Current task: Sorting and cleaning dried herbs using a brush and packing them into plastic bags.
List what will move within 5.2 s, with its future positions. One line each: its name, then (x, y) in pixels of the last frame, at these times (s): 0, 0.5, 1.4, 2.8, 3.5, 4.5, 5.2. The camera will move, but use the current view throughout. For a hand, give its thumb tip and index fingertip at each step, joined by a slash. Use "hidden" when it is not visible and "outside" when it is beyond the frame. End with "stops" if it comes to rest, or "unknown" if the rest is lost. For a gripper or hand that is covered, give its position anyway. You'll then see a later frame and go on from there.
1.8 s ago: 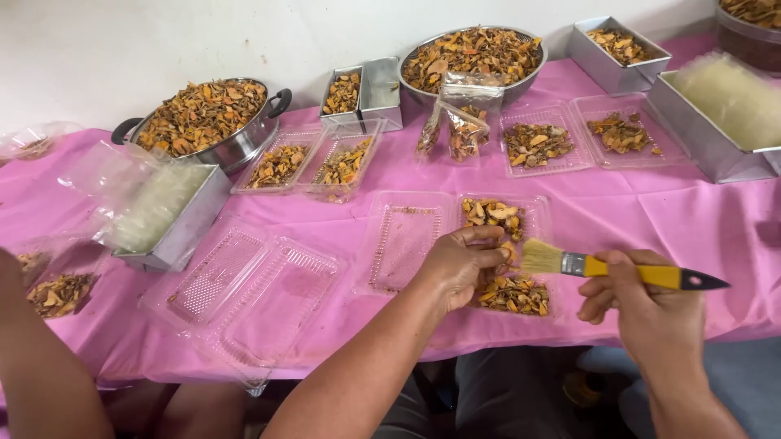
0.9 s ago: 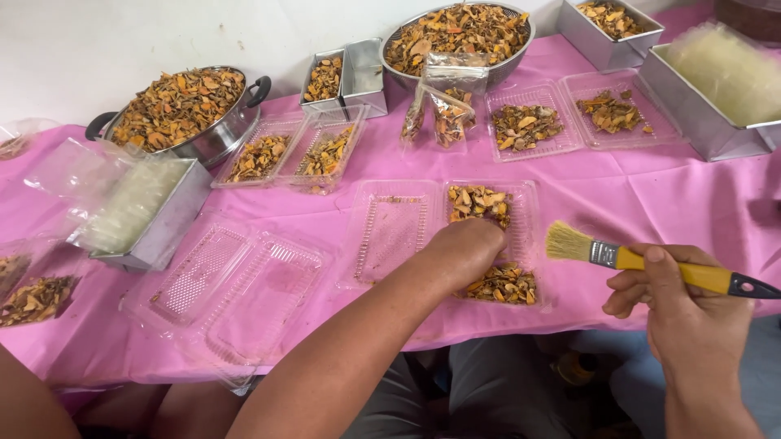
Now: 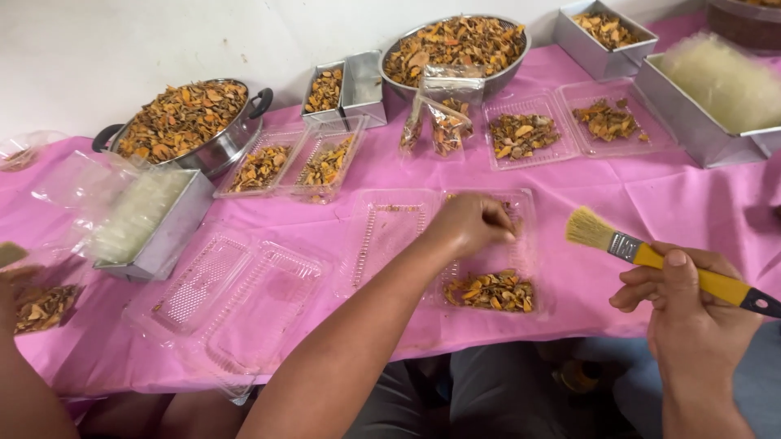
yellow-handled paintbrush: (671, 263) (671, 275) (629, 281) (577, 281) (570, 277) (579, 262) (658, 268)
left hand: (516, 242)/(516, 236) (480, 220)/(483, 231) (488, 271)/(492, 273) (478, 264)/(480, 253) (479, 274)/(488, 255) (467, 273)/(477, 253) (464, 204)/(476, 216)
right hand: (675, 249)/(658, 251) (674, 264)/(657, 264) (635, 271)/(620, 268) (572, 269)/(559, 269) (569, 269)/(551, 270) (570, 249)/(557, 252) (665, 253)/(643, 254)

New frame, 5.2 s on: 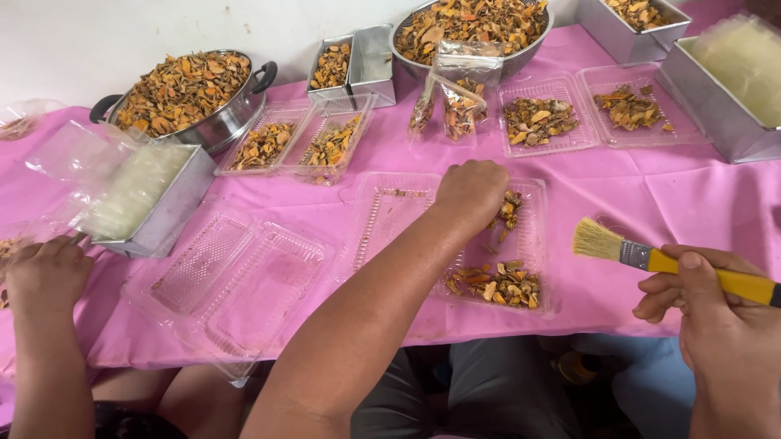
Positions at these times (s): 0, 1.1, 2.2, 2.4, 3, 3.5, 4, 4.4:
yellow-handled paintbrush: (681, 266) (664, 271) (604, 238) (601, 249) (691, 252) (673, 266) (676, 270) (661, 275)
left hand: (475, 191)/(487, 204) (485, 257)/(482, 260) (491, 250)/(498, 226) (490, 248)/(497, 218) (487, 192)/(500, 201) (497, 274)/(519, 283) (503, 248)/(507, 283) (494, 263)/(498, 288)
right hand: (690, 251)/(665, 250) (667, 257)/(647, 252) (599, 226)/(582, 224) (603, 237)/(582, 234) (696, 232)/(673, 239) (679, 252)/(659, 253) (680, 257)/(657, 256) (666, 259)/(646, 260)

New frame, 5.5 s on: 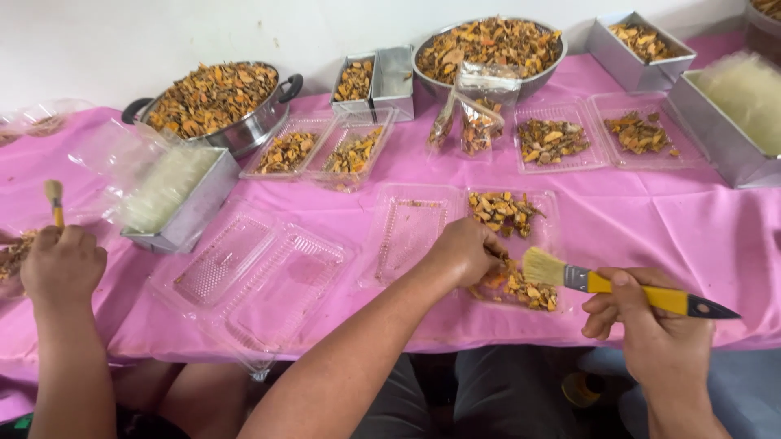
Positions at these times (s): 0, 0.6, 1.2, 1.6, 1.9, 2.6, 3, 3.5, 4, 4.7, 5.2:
yellow-handled paintbrush: (625, 288) (600, 281) (634, 265) (621, 273) (622, 283) (691, 270) (693, 273) (645, 278) (637, 275) (629, 291) (609, 293)
left hand: (505, 269)/(510, 266) (503, 270)/(512, 259) (506, 259)/(508, 249) (511, 251)/(513, 239) (516, 250)/(517, 238) (503, 193)/(529, 192) (504, 202)/(519, 214) (524, 310)/(523, 295) (512, 292)/(517, 298) (518, 273)/(531, 268) (511, 263)/(515, 253)
right hand: (619, 276)/(603, 272) (597, 269)/(582, 273) (635, 249)/(614, 248) (616, 260)/(599, 259) (619, 268)/(598, 268) (700, 253)/(676, 260) (703, 256)/(678, 261) (639, 261)/(625, 263) (632, 260)/(618, 263) (623, 279)/(606, 273) (609, 283)/(586, 277)

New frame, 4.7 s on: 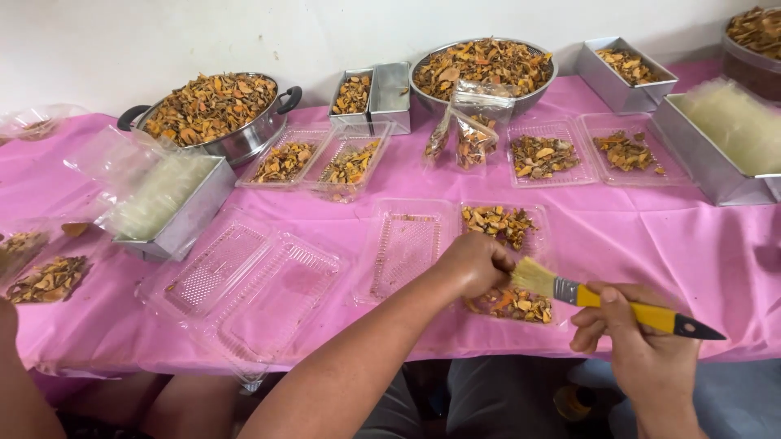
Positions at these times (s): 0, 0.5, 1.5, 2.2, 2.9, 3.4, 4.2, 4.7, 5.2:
yellow-handled paintbrush: (613, 304) (594, 305) (608, 293) (591, 294) (598, 280) (606, 289) (692, 303) (670, 305) (604, 302)
left hand: (507, 285)/(519, 280) (500, 275)/(504, 265) (494, 251)/(491, 245) (497, 250)/(496, 245) (502, 267)/(504, 253) (502, 259)/(505, 247) (520, 225)/(505, 220) (489, 289)/(491, 297) (501, 279)/(508, 287)
right hand: (607, 292)/(590, 286) (593, 295)/(572, 290) (608, 284)/(588, 275) (589, 286)/(570, 285) (592, 269)/(576, 267) (610, 282)/(586, 269) (699, 292)/(672, 285) (673, 295)/(650, 289) (600, 298)/(582, 287)

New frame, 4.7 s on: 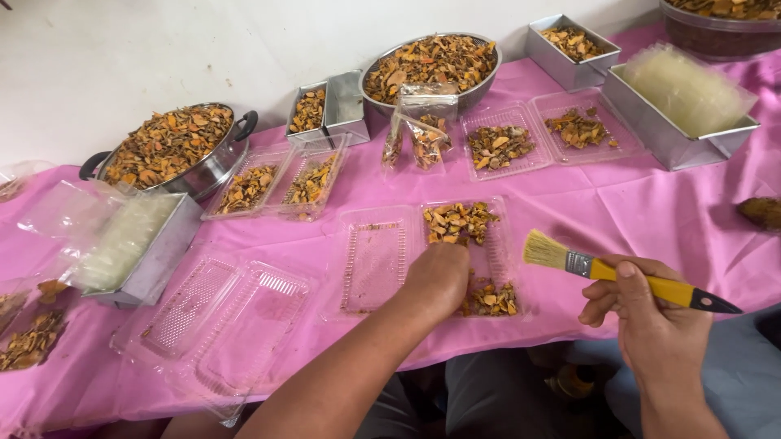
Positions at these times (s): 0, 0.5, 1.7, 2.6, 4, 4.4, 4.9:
yellow-handled paintbrush: (625, 276) (561, 282) (579, 262) (548, 255) (533, 289) (525, 288) (531, 284)
clear plastic clamshell container with dried herbs: (420, 260) (420, 260) (420, 260) (420, 260) (406, 278) (408, 270) (409, 266)
left hand: (457, 284)/(459, 291) (466, 273)/(475, 278) (440, 250)/(446, 256) (465, 301)/(492, 269) (464, 303)/(478, 315) (468, 302)/(477, 312) (488, 307)/(488, 315)
right hand: (625, 266)/(606, 262) (556, 279)/(540, 270) (571, 255)/(559, 248) (541, 266)/(542, 239) (524, 326)/(511, 307) (508, 323)/(504, 303) (508, 324)/(511, 300)

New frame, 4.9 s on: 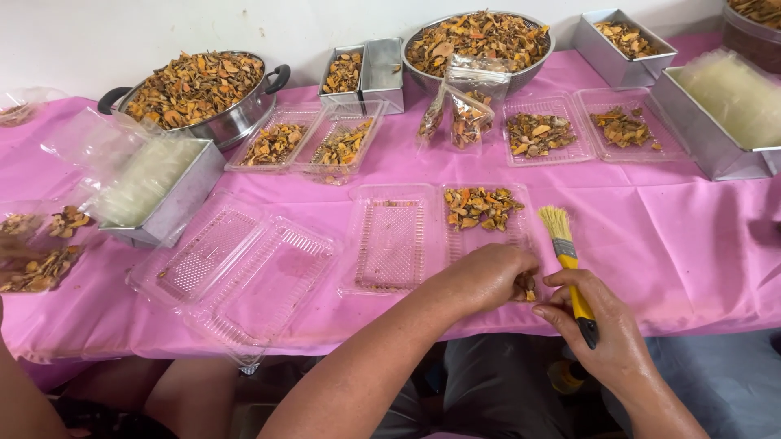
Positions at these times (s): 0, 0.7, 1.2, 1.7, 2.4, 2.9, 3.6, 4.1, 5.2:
yellow-handled paintbrush: (571, 273) (570, 273) (567, 276) (566, 274) (616, 291) (618, 286) (594, 264) (597, 265) (586, 270)
bunch of dried orange herb slices: hidden hidden hidden hidden (494, 251) (500, 256) (494, 250) (489, 244) (495, 222)
left hand: (522, 290)/(522, 298) (510, 286)/(514, 292) (488, 289)/(515, 307) (505, 279)/(487, 280) (478, 258)/(503, 253) (497, 265)/(503, 258) (506, 259)/(510, 246) (498, 240)/(496, 231) (497, 218)/(493, 205)
right hand: (542, 310)/(548, 287) (543, 309)/(548, 287) (541, 307)/(544, 288) (541, 309)/(543, 287) (622, 283)/(595, 268) (623, 274)/(596, 263) (598, 244)/(566, 247) (602, 242)/(570, 254) (589, 255)/(561, 253)

